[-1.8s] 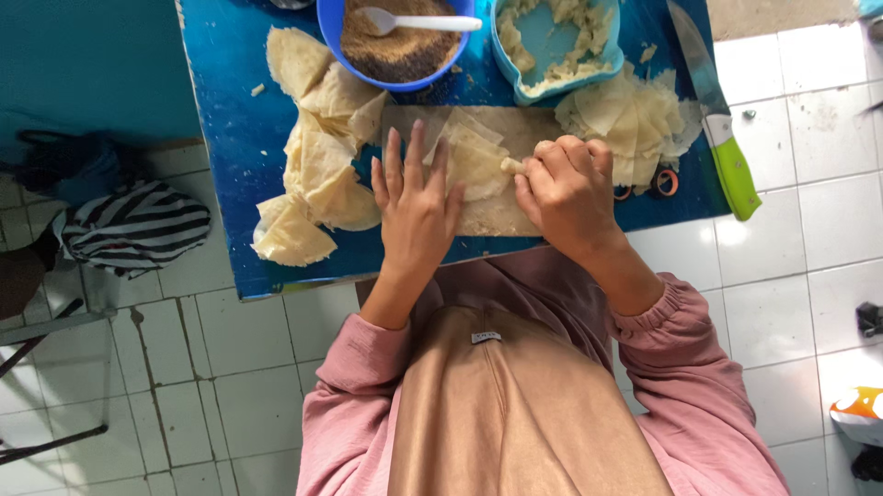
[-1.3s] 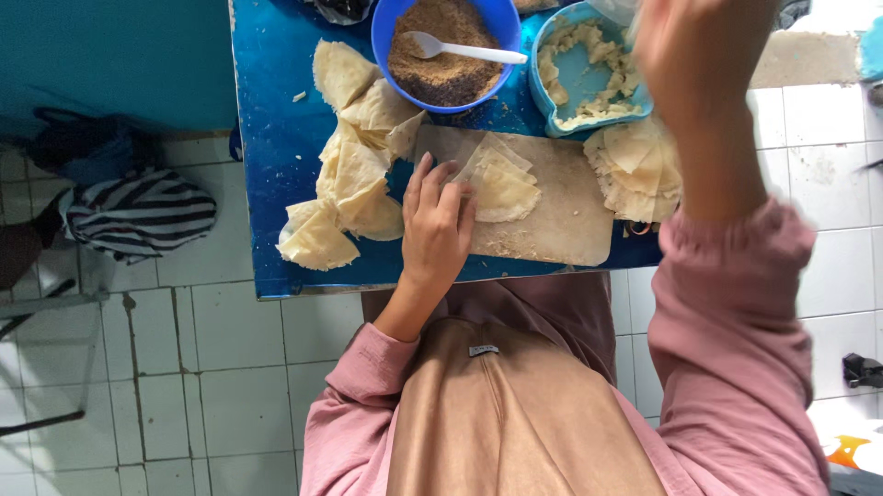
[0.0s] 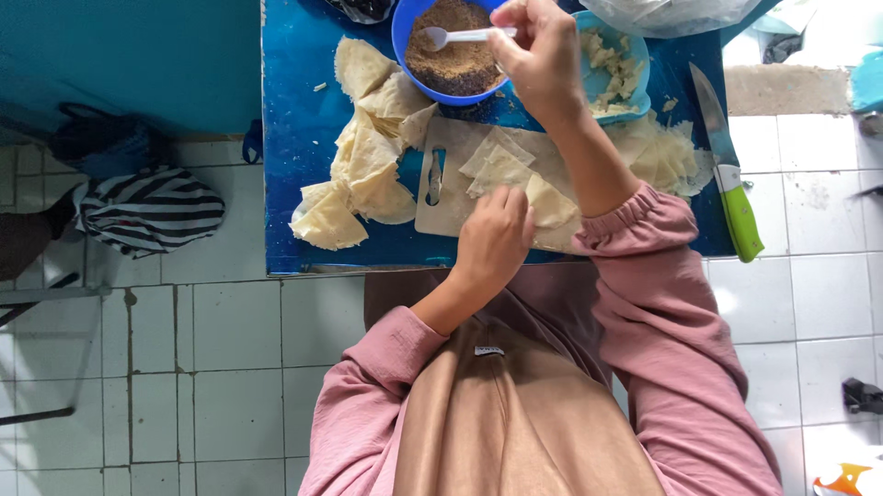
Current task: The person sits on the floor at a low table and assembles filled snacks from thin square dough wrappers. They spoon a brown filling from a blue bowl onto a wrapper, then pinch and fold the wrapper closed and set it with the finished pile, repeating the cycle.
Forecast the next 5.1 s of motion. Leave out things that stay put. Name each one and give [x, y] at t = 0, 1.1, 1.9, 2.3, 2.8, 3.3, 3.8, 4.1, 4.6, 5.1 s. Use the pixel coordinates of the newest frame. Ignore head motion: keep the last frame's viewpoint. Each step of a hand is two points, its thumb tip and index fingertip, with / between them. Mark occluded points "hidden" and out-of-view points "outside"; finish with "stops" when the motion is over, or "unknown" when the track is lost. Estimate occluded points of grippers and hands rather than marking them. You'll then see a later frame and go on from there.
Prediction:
white plastic spoon: [466, 36] [562, 209] [541, 113] [474, 26] [477, 39] stops
thin dough wrapper: [548, 204] [526, 210] [530, 211] [531, 208] [528, 210] [522, 209] [525, 206] [527, 205] [522, 198] [522, 215]
left hand: [532, 211]/[520, 205] [495, 212]/[490, 181] [510, 214]/[508, 187] [516, 219]/[512, 204] [516, 222]/[510, 214] [515, 225]/[514, 200] [508, 231]/[512, 215] [513, 217]/[512, 211] [511, 202]/[504, 196] [505, 229]/[507, 217]
right hand: [489, 29]/[494, 19] [611, 221]/[592, 207] [595, 143]/[584, 129] [516, 21]/[518, 16] [546, 218]/[551, 213] [532, 223]/[533, 207] [531, 221]/[537, 217] [525, 229]/[532, 216] [528, 215]/[526, 203] [524, 231]/[527, 222]

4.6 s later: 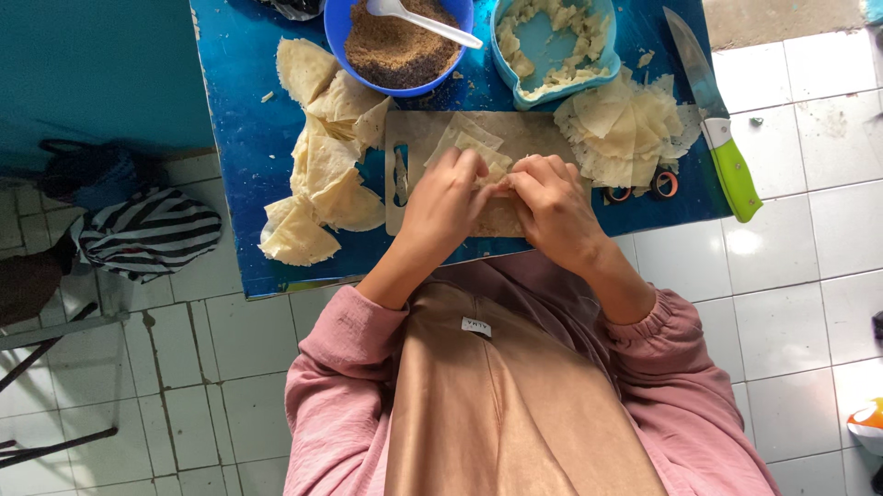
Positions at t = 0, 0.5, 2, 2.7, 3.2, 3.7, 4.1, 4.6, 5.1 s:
white plastic spoon: [421, 21] [421, 21] [421, 21] [421, 21] [421, 21] [421, 21] [400, 22] [385, 2] [434, 8]
thin dough wrapper: [498, 183] [500, 202] [500, 181] hidden hidden hidden hidden hidden hidden
thin dough wrapper: [479, 150] [479, 150] [479, 150] [479, 150] [474, 165] [509, 177] stops
left hand: [491, 187]/[483, 181] [488, 215]/[489, 203] [473, 187]/[472, 143] [452, 185]/[451, 169] [447, 174]/[447, 154] [489, 190]/[472, 186] [494, 191]/[487, 180] [498, 194]/[490, 172] [489, 193]/[485, 174]
right hand: [511, 198]/[507, 185] [508, 215]/[510, 206] [509, 196]/[507, 177] unknown

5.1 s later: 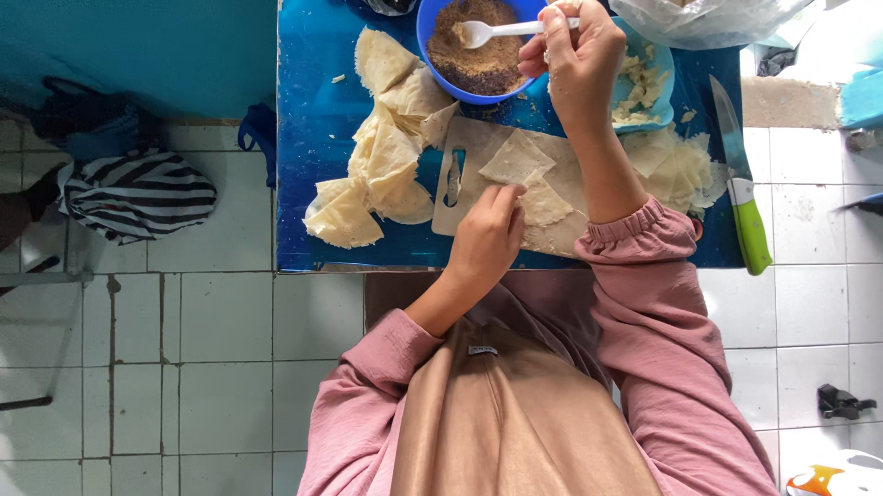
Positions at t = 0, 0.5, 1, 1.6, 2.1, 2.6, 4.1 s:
white plastic spoon: [510, 29] [520, 33] [536, 40] [568, 207] [556, 217] [520, 25] [481, 43]
thin dough wrapper: [542, 203] [536, 198] [530, 196] [520, 197] [522, 197] [532, 201] [518, 202]
left hand: [520, 210]/[521, 191] [512, 203]/[514, 186] [505, 198]/[506, 182] [497, 203]/[494, 181] [500, 205]/[496, 176] [517, 207]/[514, 187] [506, 222]/[511, 209]
right hand: [554, 8]/[543, 16] [563, 15]/[550, 25] [588, 25]/[573, 32] [621, 210]/[610, 205] [590, 243]/[589, 235] [556, 29]/[544, 25] [529, 231]/[526, 215]

